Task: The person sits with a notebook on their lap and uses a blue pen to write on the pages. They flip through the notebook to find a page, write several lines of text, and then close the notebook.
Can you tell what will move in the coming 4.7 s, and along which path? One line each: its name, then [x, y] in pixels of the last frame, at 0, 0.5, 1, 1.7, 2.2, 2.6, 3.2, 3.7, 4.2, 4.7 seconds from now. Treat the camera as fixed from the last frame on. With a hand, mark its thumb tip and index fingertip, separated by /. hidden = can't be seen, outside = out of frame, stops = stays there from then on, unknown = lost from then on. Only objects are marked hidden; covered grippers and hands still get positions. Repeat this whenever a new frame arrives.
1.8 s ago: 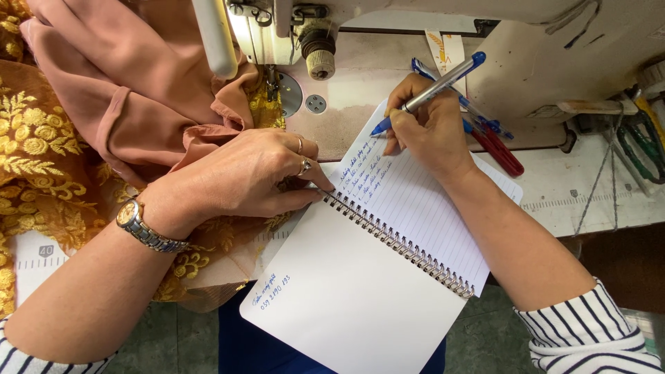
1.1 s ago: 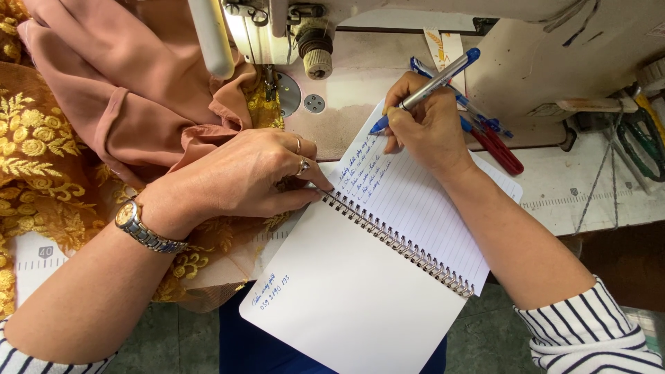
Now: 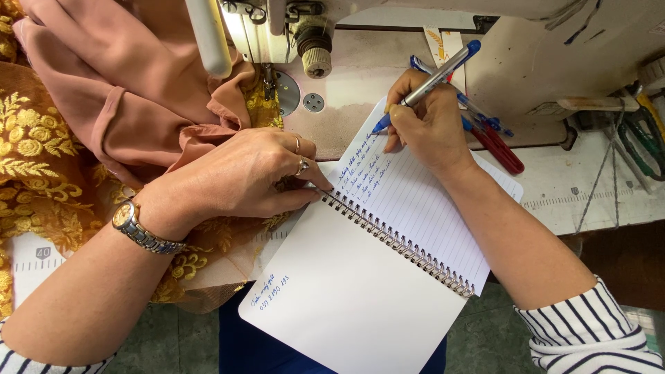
white spiral notebook: [382, 253] [382, 253] [382, 252] [382, 254] [385, 258] [385, 257] [389, 252] [372, 219] stops
blue and silver ballpoint pen: [427, 87] [430, 86] [430, 86] [444, 84] [518, 232] [503, 297] [468, 298] [538, 277] [440, 113] [437, 119]
left hand: [318, 199]/[319, 192] [318, 200]/[321, 193] [320, 200]/[322, 193] [314, 198]/[317, 191] [318, 198]/[322, 191] [317, 175]/[294, 171] [331, 150]/[276, 173] [326, 174]/[325, 139] [321, 165]/[320, 138] [325, 159]/[320, 143]
right hand: [393, 111]/[390, 112] [394, 110]/[390, 111] [393, 109]/[389, 111] [402, 97]/[402, 100] [481, 217]/[468, 196] [465, 299]/[482, 273] [436, 294]/[439, 267] [497, 280]/[477, 247] [413, 113]/[399, 119] [400, 125]/[399, 130]

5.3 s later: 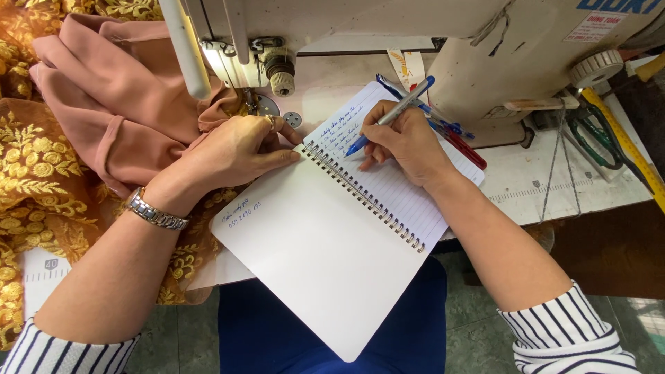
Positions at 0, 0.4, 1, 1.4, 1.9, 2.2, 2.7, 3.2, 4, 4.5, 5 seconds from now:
blue and silver ballpoint pen: [390, 116] [394, 116] [420, 105] [418, 104] [489, 161] [528, 184] [517, 181] [524, 168] [461, 231] [450, 253] [454, 251]
left hand: [301, 160]/[297, 149] [302, 159]/[299, 149] [302, 158]/[299, 147] [303, 153]/[306, 130] [301, 157]/[311, 131] [303, 154]/[314, 128] [308, 153]/[316, 129] [308, 151]/[316, 129] [312, 131]/[327, 138] [316, 133]/[321, 159] [316, 136]/[316, 160]
right hand: [362, 130]/[362, 134] [363, 128]/[363, 129] [388, 109]/[386, 105] [386, 109]/[383, 106] [466, 139]/[451, 129] [509, 166]/[496, 154] [499, 165]/[486, 157] [498, 151]/[489, 148] [414, 266]/[411, 227] [409, 294]/[403, 253] [414, 299]/[411, 250]

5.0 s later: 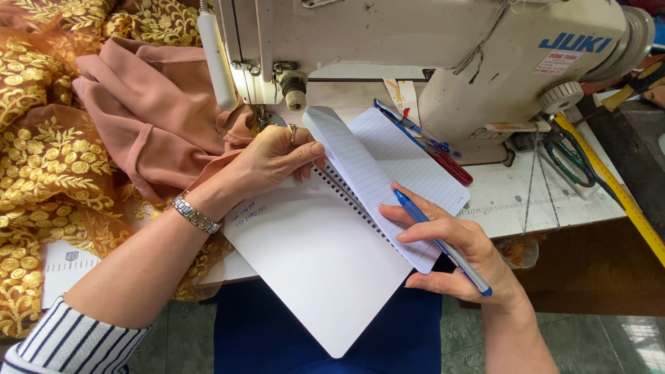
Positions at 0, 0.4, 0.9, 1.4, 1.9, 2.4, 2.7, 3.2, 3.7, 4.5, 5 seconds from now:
blue and silver ballpoint pen: [442, 242] [483, 215] [434, 247] [474, 237] [478, 242] [484, 194] [360, 153] [288, 192] [286, 204] [282, 212] [280, 211]
left hand: [323, 146]/[321, 169] [320, 152]/[315, 156] [295, 175]/[289, 189] [282, 178]/[267, 179] [291, 175]/[287, 161] [292, 192]/[289, 179] [272, 164]/[258, 164] [261, 200]/[258, 187] [248, 226]/[248, 188] [241, 236]/[257, 197] [241, 235]/[256, 197]
right hand: [408, 286]/[405, 242] [427, 254]/[446, 184] [395, 301]/[399, 224] [441, 235]/[437, 209] [445, 237]/[447, 215] [452, 175]/[440, 165] [336, 142]/[320, 156] [257, 206]/[258, 206] [258, 225]/[259, 222] [254, 231]/[252, 229] [252, 230]/[252, 228]

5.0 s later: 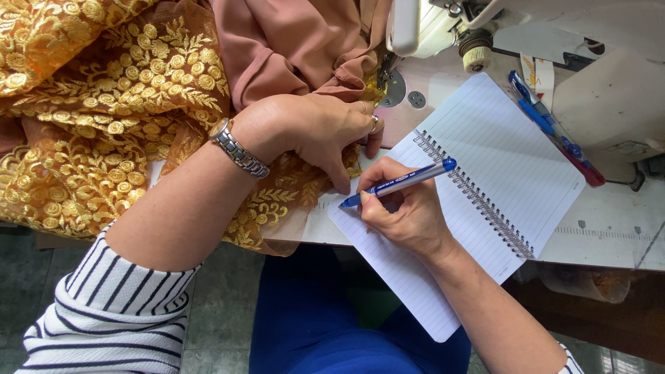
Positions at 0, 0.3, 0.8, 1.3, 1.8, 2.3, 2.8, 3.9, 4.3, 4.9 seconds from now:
white spiral notebook: [460, 201] [461, 200] [461, 200] [461, 200] [461, 199] [461, 198] [462, 198] [467, 213] [454, 208] [452, 224]
blue and silver ballpoint pen: [398, 184] [404, 180] [402, 181] [401, 180] [403, 178] [408, 176] [408, 175] [549, 215] [611, 205] [618, 233]
left hand: [343, 198]/[363, 160] [343, 198]/[362, 159] [343, 197]/[361, 158] [343, 198]/[361, 159] [344, 197]/[362, 160] [343, 196]/[361, 159] [346, 195]/[362, 158] [354, 199]/[368, 159] outside/[401, 359] [367, 283]/[375, 266]
right hand: [360, 197]/[362, 195] [364, 193]/[365, 193] [364, 194]/[365, 193] [363, 194]/[363, 193] [365, 192]/[365, 191] [369, 188]/[369, 188] [369, 189]/[371, 189] [515, 186]/[502, 168] [583, 194]/[593, 167] [587, 218]/[588, 214]

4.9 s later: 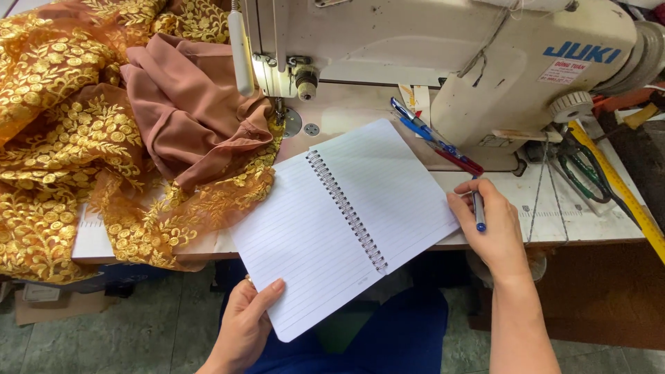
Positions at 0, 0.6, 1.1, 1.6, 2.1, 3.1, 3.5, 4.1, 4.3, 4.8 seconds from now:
white spiral notebook: [346, 220] [387, 252] [409, 257] [437, 256] [419, 237] [423, 238] [423, 236] [453, 241] [506, 254] [489, 240]
blue and silver ballpoint pen: [478, 206] [525, 254] [562, 292] [598, 302] [580, 310] [533, 361] [509, 313] [582, 335] [603, 359] [560, 367]
left hand: [279, 283]/[290, 269] [309, 299]/[324, 290] [324, 287]/[328, 271] [364, 268]/[364, 250] [344, 250]/[349, 228] [320, 285]/[317, 243] [332, 261]/[316, 214] [396, 251]/[401, 239] [446, 273]/[453, 258] [455, 262]/[432, 216]
right hand: [451, 197]/[457, 195] [494, 237]/[502, 244] [525, 279]/[538, 275] [564, 287]/[575, 284] [553, 288]/[559, 279] [535, 336]/[540, 328] [482, 296]/[490, 279] [536, 308]/[562, 289] [546, 313]/[569, 292] [547, 313]/[551, 288]

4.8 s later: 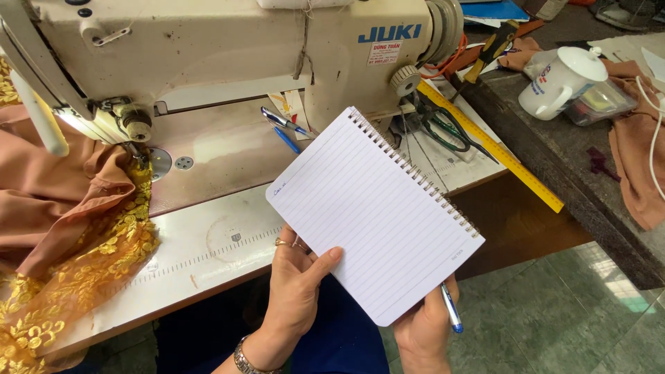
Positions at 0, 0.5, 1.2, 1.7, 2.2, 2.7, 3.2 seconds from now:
white spiral notebook: [374, 216] [336, 249] [344, 245] [399, 230] [538, 146] [633, 191] [614, 187]
blue and silver ballpoint pen: [450, 306] [430, 286] [423, 265] [481, 264] [623, 202] outside outside
left hand: [337, 251]/[313, 213] [298, 257]/[244, 215] [324, 260]/[295, 213] [380, 265]/[339, 203] [322, 239]/[335, 232] [309, 242]/[321, 237] [310, 241]/[321, 237]
right hand: [429, 264]/[430, 241] [404, 267]/[414, 239] [397, 257]/[402, 232] [453, 258]/[465, 235] [596, 187]/[618, 174] outside outside/[648, 170]

